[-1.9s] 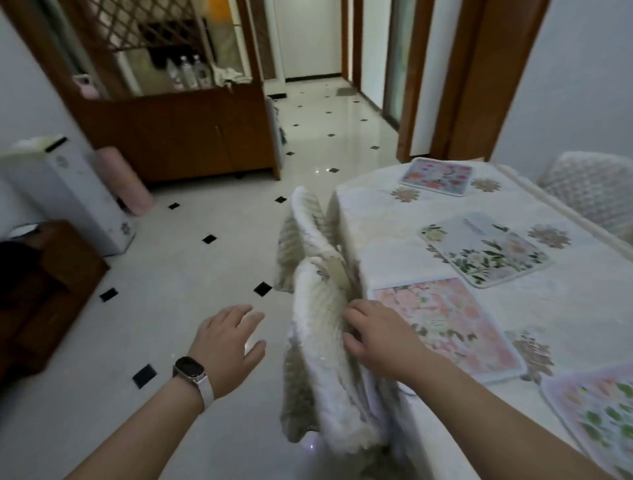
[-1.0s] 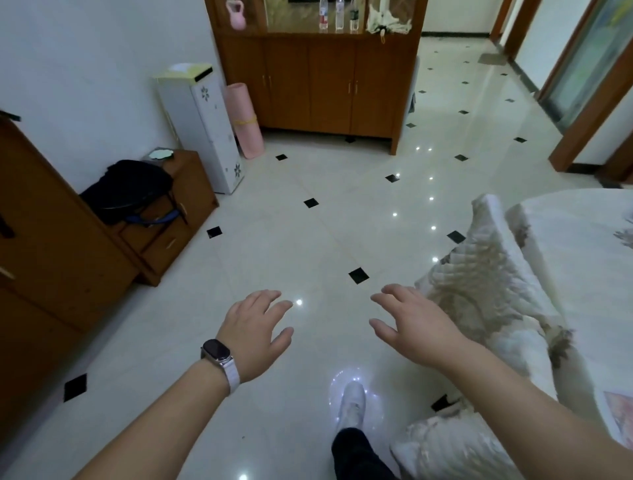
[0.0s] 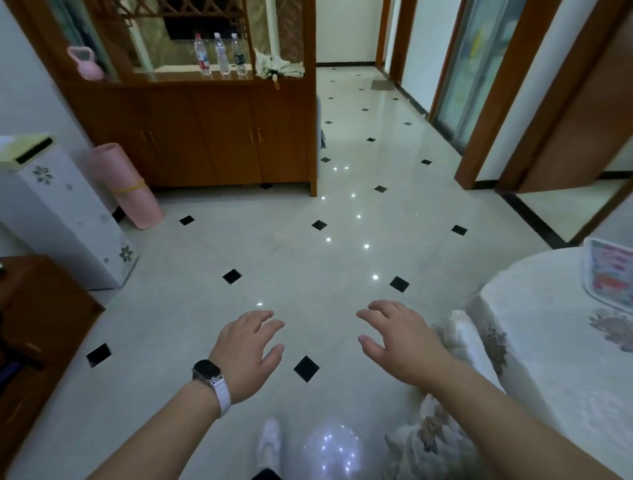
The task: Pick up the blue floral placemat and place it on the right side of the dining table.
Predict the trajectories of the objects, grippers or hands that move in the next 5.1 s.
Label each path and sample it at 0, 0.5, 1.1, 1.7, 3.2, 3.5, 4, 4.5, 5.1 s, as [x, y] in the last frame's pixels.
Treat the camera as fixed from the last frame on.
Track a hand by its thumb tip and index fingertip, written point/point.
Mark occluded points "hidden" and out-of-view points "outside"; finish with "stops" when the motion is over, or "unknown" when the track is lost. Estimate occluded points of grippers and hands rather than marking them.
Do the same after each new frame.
left hand: [278, 347]/[278, 332] [290, 216]/[295, 215] [349, 172]/[354, 171] [414, 142]/[416, 143] [585, 146]/[597, 150] outside outside outside outside
right hand: [362, 337]/[359, 318] [336, 220]/[340, 210] [383, 180]/[387, 175] [446, 153]/[449, 151] [596, 163]/[609, 170] outside outside outside outside/[630, 265]

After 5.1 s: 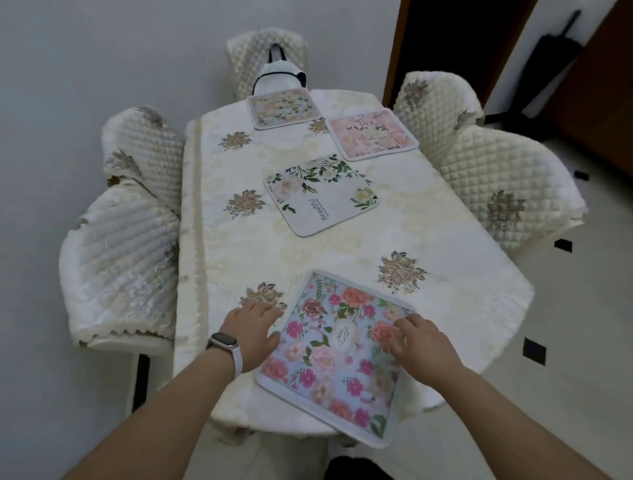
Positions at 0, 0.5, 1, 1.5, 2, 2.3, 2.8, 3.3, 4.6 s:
blue floral placemat: [338, 351] [340, 350] [338, 355] [324, 349] [252, 348] [202, 363] [248, 397] outside outside
left hand: [279, 330]/[281, 310] [297, 330]/[286, 314] [284, 328]/[280, 320] [267, 343]/[271, 338] [179, 353]/[182, 349] [115, 372]/[117, 368] [164, 378]/[170, 371] [387, 435]/[389, 432] [584, 307]/[589, 306]
right hand: [388, 337]/[394, 329] [400, 357]/[401, 350] [406, 353]/[403, 348] [375, 340]/[370, 333] [302, 343]/[299, 337] [249, 365]/[247, 357] [298, 429]/[298, 414] outside outside

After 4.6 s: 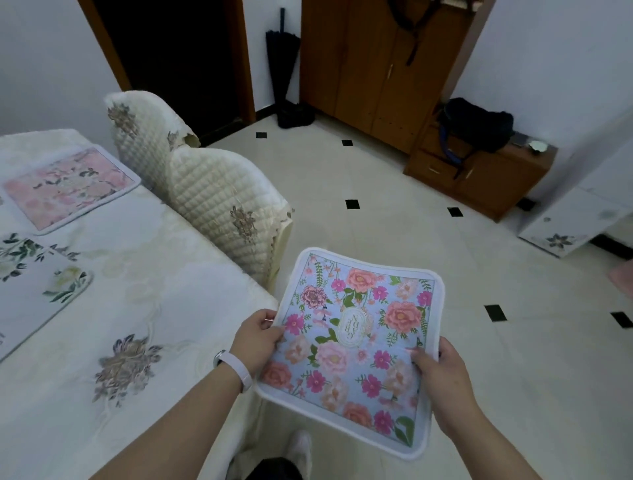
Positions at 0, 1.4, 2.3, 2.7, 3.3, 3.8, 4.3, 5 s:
blue floral placemat: [351, 343] [260, 274] [179, 263] [173, 265] [172, 266] [168, 287] [171, 276] [175, 254]
left hand: [281, 328]/[285, 324] [221, 322]/[219, 317] [120, 300]/[117, 297] [128, 304]/[121, 303] [171, 294]/[159, 299] [154, 326]/[136, 326] [136, 306]/[124, 303] [144, 295]/[121, 299]
right hand: [414, 352]/[410, 344] [291, 225]/[284, 223] [213, 230]/[201, 228] [204, 233]/[194, 232] [210, 252]/[204, 248] [210, 237]/[209, 235] [218, 249]/[217, 248] [224, 239]/[218, 236]

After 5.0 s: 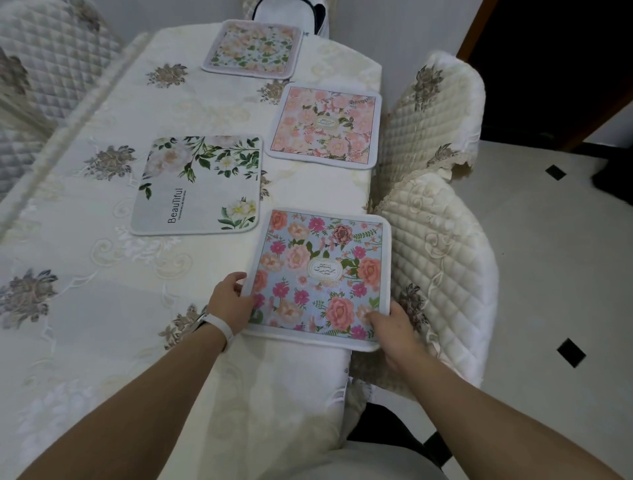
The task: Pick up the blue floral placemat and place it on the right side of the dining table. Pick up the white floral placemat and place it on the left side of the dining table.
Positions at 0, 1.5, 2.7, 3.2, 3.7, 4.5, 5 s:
blue floral placemat: [318, 275] [300, 273] stops
left hand: [256, 294]/[244, 275] [224, 305]/[218, 284] [242, 405]/[234, 363] [134, 474]/[116, 426] outside outside outside
right hand: [369, 314]/[367, 304] [344, 316]/[358, 307] [324, 367]/[324, 340] [222, 396]/[217, 371] outside outside [33, 308]/[50, 286]

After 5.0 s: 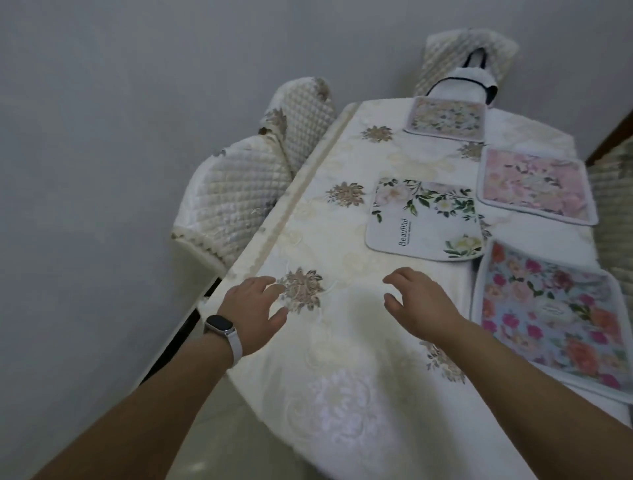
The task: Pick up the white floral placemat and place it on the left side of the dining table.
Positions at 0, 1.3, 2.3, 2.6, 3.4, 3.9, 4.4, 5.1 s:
white floral placemat: [425, 218] [419, 218] [390, 234] [371, 237] [196, 252] [83, 236] [128, 196] [225, 142]
left hand: [284, 310]/[279, 296] [379, 226]/[369, 219] [339, 238]/[341, 234] [312, 245]/[314, 241] [120, 283]/[115, 276] outside [53, 207]/[47, 199] [174, 125]/[172, 118]
right hand: [387, 294]/[385, 280] [470, 235]/[480, 232] [442, 252]/[442, 246] [430, 255]/[428, 247] [252, 267]/[248, 258] [124, 259]/[114, 249] [167, 221]/[161, 210] [244, 173]/[245, 164]

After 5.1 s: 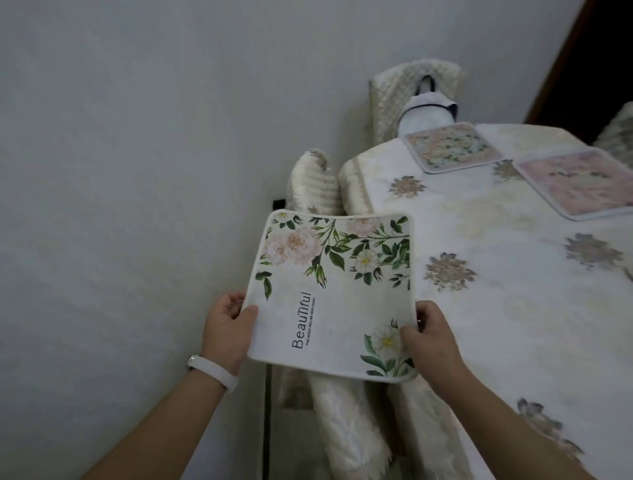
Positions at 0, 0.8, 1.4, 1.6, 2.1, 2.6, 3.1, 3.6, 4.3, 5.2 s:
white floral placemat: [333, 292] [456, 284] [474, 345] [465, 353] [461, 361] [458, 342] [450, 324] [460, 329] [461, 355] [462, 356]
left hand: [253, 306]/[252, 298] [409, 242]/[412, 235] [435, 283]/[441, 280] [426, 290]/[432, 286] [431, 299]/[437, 295] [409, 319]/[426, 294] [405, 283]/[431, 270] [418, 282]/[450, 275] [410, 304]/[435, 291] [389, 321]/[423, 300]
right hand: [406, 330]/[404, 316] [480, 361]/[490, 354] [469, 432]/[480, 426] [467, 436]/[473, 431] [448, 433]/[454, 432] [412, 376]/[422, 377] [471, 415]/[470, 412] [472, 406]/[475, 402] [466, 436]/[476, 442] [418, 427]/[461, 443]

